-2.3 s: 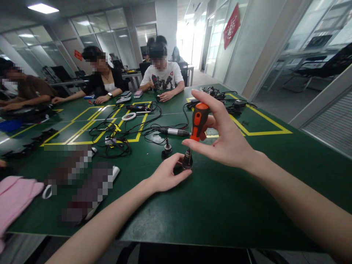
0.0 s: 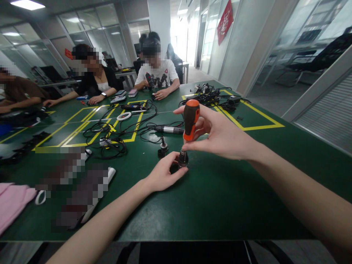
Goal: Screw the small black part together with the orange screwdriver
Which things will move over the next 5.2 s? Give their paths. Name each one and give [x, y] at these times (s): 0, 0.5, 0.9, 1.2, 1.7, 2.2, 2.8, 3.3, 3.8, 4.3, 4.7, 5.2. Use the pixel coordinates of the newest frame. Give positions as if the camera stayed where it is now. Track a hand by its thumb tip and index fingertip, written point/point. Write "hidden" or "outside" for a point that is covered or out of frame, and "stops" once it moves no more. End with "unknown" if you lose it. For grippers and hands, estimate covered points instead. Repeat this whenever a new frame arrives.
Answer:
orange and black screwdriver: [190, 122] [189, 122] [189, 121] [191, 118] [194, 118] [192, 118] [191, 116] [198, 120] [201, 117] [203, 118] [203, 118] [206, 119]
left hand: [187, 169]/[185, 163] [187, 169]/[185, 163] [187, 169]/[185, 163] [187, 169]/[185, 164] [187, 169]/[185, 162] [187, 169]/[185, 163] [185, 165]/[187, 161] [185, 162]/[187, 161] [184, 162]/[187, 163] [179, 160]/[183, 167] stops
right hand: [180, 149]/[174, 117] [182, 149]/[171, 108] [184, 148]/[169, 114] [184, 143]/[177, 128] [178, 143]/[183, 140] [184, 141]/[182, 128] [179, 137]/[181, 123] [193, 135]/[190, 125] [184, 126]/[197, 110] [185, 120]/[189, 111] [188, 117]/[189, 107] [187, 121]/[192, 112]

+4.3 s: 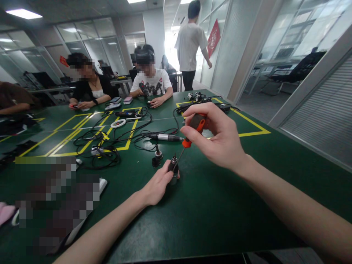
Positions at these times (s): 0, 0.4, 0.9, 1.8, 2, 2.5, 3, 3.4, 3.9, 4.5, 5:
orange and black screwdriver: [194, 128] [195, 128] [198, 128] [195, 132] [193, 132] [191, 131] [191, 130] [192, 129] [195, 126] [201, 127] [203, 127]
small black part with metal tip: [174, 165] [175, 165] [175, 167] [177, 166] [177, 166] [177, 165] [178, 164] [180, 161] stops
left hand: [174, 168]/[178, 175] [174, 169]/[177, 175] [175, 170]/[177, 176] [177, 172]/[180, 171] [179, 172]/[181, 169] [181, 172]/[182, 166] [181, 171]/[183, 164] [181, 170]/[182, 160] [180, 171]/[181, 160] [179, 170]/[181, 156] [179, 170]/[180, 157]
right hand: [178, 130]/[181, 121] [181, 127]/[181, 116] [180, 130]/[184, 122] [179, 139]/[180, 125] [182, 138]/[174, 120] [181, 138]/[171, 111] [182, 138]/[177, 110] [182, 137]/[175, 111] [187, 135]/[178, 111] [192, 133]/[185, 113] [193, 133]/[189, 115]

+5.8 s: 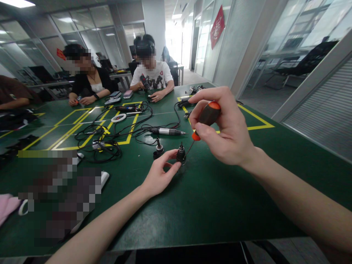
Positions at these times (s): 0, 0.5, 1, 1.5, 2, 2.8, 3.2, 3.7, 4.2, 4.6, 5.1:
orange and black screwdriver: [206, 119] [204, 123] [208, 117] [206, 116] [199, 118] [205, 106] [201, 105] [199, 107] stops
small black part with metal tip: [181, 155] [181, 155] [181, 155] [181, 154] [181, 154] [182, 147] stops
left hand: [180, 163]/[181, 151] [180, 163]/[182, 150] [180, 163]/[182, 150] [180, 163]/[182, 150] [180, 163]/[182, 150] [182, 167]/[181, 164] [182, 167]/[184, 160] [184, 170]/[185, 157] [184, 170]/[185, 156] stops
right hand: [196, 129]/[192, 110] [195, 131]/[188, 116] [194, 121]/[198, 111] [191, 121]/[195, 111] [187, 123]/[190, 106] [197, 116]/[199, 91] [197, 115]/[196, 91] [191, 116]/[194, 92] [193, 115]/[195, 92] [187, 116]/[187, 89] [187, 116]/[186, 86]

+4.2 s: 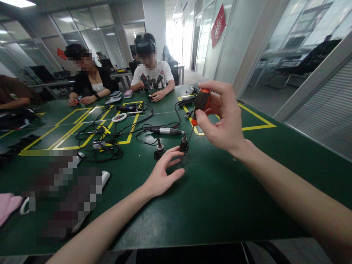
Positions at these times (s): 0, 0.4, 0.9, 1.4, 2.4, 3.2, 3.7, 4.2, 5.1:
orange and black screwdriver: [200, 106] [196, 107] [198, 106] [195, 109] [196, 108] [198, 109] [201, 107] [207, 114] [196, 121]
left hand: [184, 170]/[186, 156] [185, 170]/[187, 156] [185, 172]/[188, 155] [186, 172]/[188, 155] [186, 172]/[188, 155] [186, 173]/[189, 155] [188, 176]/[189, 153] [187, 173]/[187, 152] [184, 170]/[186, 155]
right hand: [194, 114]/[196, 91] [188, 116]/[188, 88] [188, 116]/[187, 86] [195, 112]/[184, 89] [190, 116]/[187, 93] [190, 114]/[186, 92] [196, 109]/[191, 88] [201, 114]/[193, 102] [186, 124]/[183, 122]

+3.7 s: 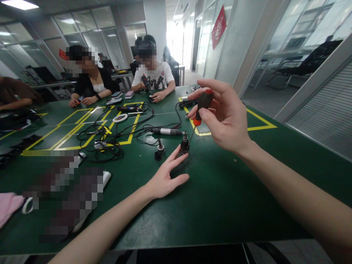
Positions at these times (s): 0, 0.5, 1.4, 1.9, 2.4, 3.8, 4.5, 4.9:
orange and black screwdriver: [202, 107] [208, 114] [197, 121] [219, 112] stops
left hand: [189, 177]/[190, 154] [188, 174]/[188, 152] [185, 170]/[187, 156] [185, 156]/[179, 137] [188, 149]/[190, 140] stops
right hand: [197, 109]/[193, 89] [202, 115]/[194, 102] [187, 124]/[184, 123] [218, 88]/[217, 109] [208, 93]/[208, 107] [209, 95]/[210, 109] [210, 97]/[215, 109] [209, 98]/[211, 110]

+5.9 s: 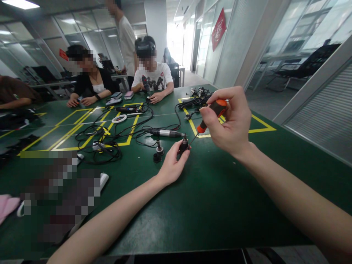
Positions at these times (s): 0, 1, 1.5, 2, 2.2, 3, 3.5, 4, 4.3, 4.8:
orange and black screwdriver: [211, 117] [201, 113] [204, 112] [195, 111] [204, 110] [203, 109] [200, 109] stops
left hand: [189, 150]/[190, 142] [192, 152]/[190, 144] [189, 156]/[191, 143] [188, 157]/[191, 141] [191, 157]/[191, 140] stops
right hand: [199, 109]/[205, 108] [192, 114]/[192, 98] [192, 113]/[204, 96] [192, 116]/[187, 96] [189, 118]/[200, 97] [202, 106]/[195, 85] [200, 112]/[188, 91] [198, 113]/[188, 92] [197, 112]/[187, 92] [193, 113]/[190, 93]

